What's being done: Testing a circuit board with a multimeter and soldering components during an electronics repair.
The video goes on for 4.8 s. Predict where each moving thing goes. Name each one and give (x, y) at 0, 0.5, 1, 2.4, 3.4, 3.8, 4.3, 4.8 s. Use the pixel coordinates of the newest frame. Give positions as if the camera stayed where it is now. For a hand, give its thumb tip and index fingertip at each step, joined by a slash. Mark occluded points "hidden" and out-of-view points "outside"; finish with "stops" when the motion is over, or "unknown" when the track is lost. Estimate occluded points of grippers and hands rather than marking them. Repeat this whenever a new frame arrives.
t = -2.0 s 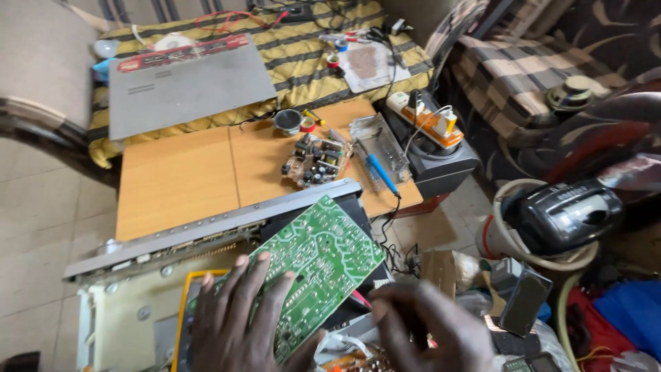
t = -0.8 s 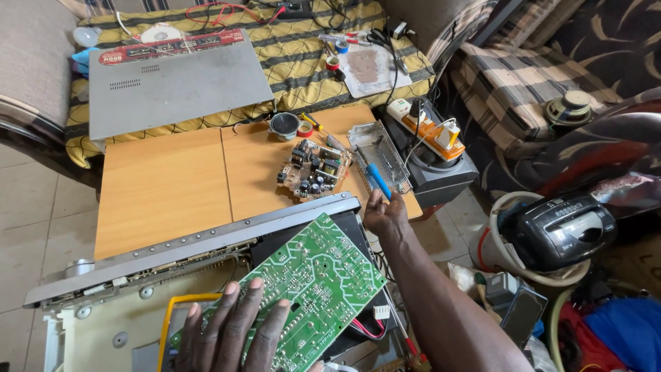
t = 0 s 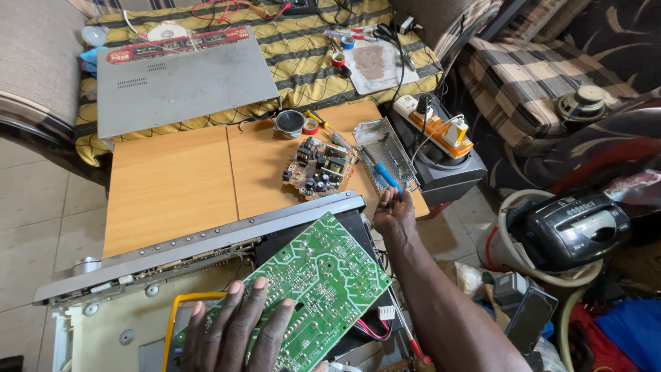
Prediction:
green circuit board: (303, 296) (303, 296) (301, 311) (284, 358) (290, 356) (290, 364) (300, 366) outside
blue-handled soldering iron: (382, 170) (390, 172) (464, 215) (419, 342) (439, 365) (422, 362) (418, 357) (415, 349)
left hand: (332, 367)/(288, 304) (330, 356)/(290, 303) outside/(293, 313) outside outside outside outside outside
right hand: (408, 188)/(400, 191) (412, 192)/(411, 194) (505, 223)/(487, 223) (455, 312)/(426, 318) (473, 323)/(452, 327) (458, 324)/(432, 323) (452, 318)/(430, 323) (444, 304)/(431, 331)

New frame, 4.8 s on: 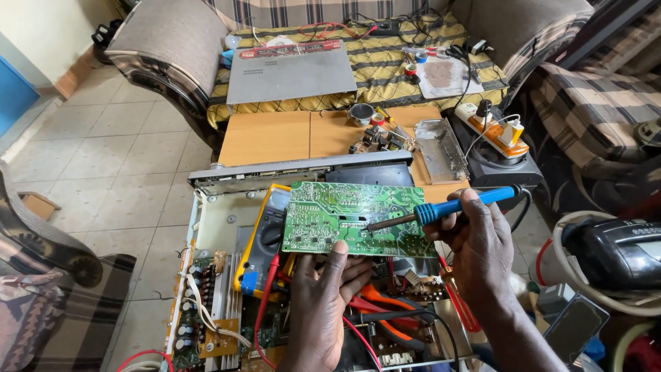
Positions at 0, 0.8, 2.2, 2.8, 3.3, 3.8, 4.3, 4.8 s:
left hand: (339, 246)/(333, 260) (356, 259)/(344, 261) (367, 262)/(348, 251) (365, 261)/(344, 263) (345, 251)/(349, 262) (351, 253)/(329, 276) (349, 255)/(330, 275) (363, 261)/(347, 243)

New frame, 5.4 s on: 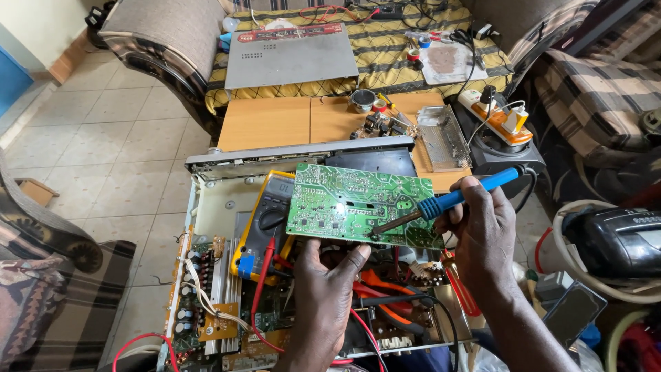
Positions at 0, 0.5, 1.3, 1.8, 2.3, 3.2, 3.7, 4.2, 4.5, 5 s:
left hand: (366, 247)/(334, 220) (367, 248)/(341, 225) (376, 250)/(327, 216) (365, 250)/(352, 251) (347, 240)/(349, 245) (344, 238)/(343, 245) (341, 235)/(341, 237) (348, 241)/(344, 241) (357, 248)/(333, 240) (359, 248)/(346, 238)

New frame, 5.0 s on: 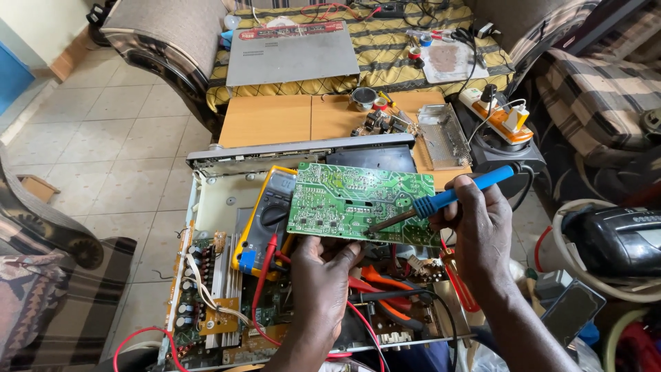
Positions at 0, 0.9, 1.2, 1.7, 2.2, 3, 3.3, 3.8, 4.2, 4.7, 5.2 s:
green circuit board: (365, 204) (364, 203) (364, 203) (364, 203) (365, 204) (367, 208) (366, 209) (366, 207) (371, 199) (371, 191) (365, 200)
blue-handled soldering iron: (439, 202) (441, 202) (439, 202) (438, 201) (448, 200) (448, 198) (449, 196) (449, 195) (457, 187) (461, 176) (444, 195)
left hand: (360, 244)/(346, 234) (369, 241)/(344, 225) (364, 243)/(334, 259) (358, 244)/(337, 221) (357, 246)/(348, 227) (346, 247)/(342, 259) (337, 245)/(341, 249) (341, 246)/(337, 253) (365, 245)/(354, 244) (360, 229)/(352, 226) (354, 233)/(343, 240)
right hand: (463, 181)/(452, 195) (466, 181)/(454, 193) (463, 181)/(451, 196) (461, 182)/(450, 195) (472, 182)/(458, 191) (475, 181)/(462, 188) (476, 181)/(463, 190) (475, 179)/(465, 193) (488, 172)/(479, 188) (500, 167)/(473, 170) (474, 177)/(460, 195)

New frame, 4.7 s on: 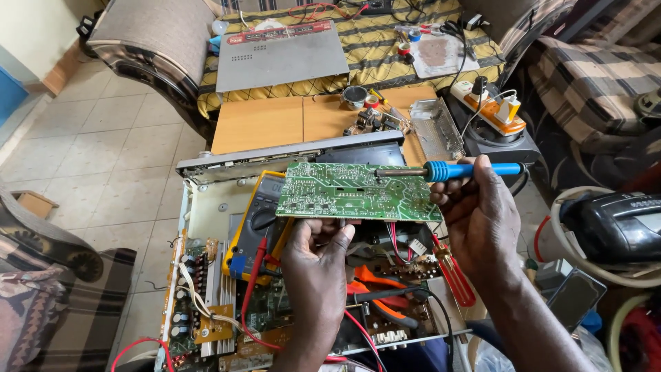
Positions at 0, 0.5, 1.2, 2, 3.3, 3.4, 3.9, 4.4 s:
blue-handled soldering iron: (448, 172) (430, 192) (415, 197) (414, 199) (412, 197) (413, 197) (409, 197) (424, 190)
left hand: (349, 230)/(341, 227) (344, 234)/(334, 242) (343, 236)/(337, 236) (344, 233)/(335, 230) (340, 235)/(329, 236) (338, 233)/(331, 236) (330, 234)/(325, 229) (332, 234)/(325, 226)
right hand: (486, 161)/(459, 165) (459, 173)/(446, 192) (438, 180)/(429, 189) (435, 183)/(429, 191) (433, 179)/(426, 198) (434, 179)/(426, 193) (431, 177)/(424, 195) (451, 172)/(442, 185)

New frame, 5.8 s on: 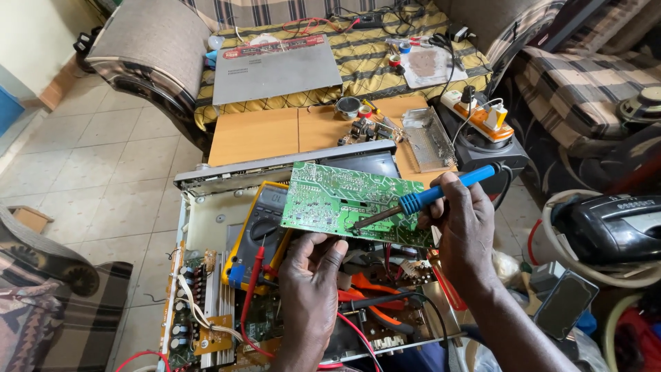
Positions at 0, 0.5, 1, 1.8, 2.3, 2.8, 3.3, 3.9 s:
left hand: (341, 245)/(334, 236) (341, 246)/(333, 236) (341, 244)/(336, 237) (351, 249)/(338, 238) (346, 250)/(336, 239) (349, 250)/(336, 241) (349, 247)/(342, 241) (351, 248)/(339, 248)

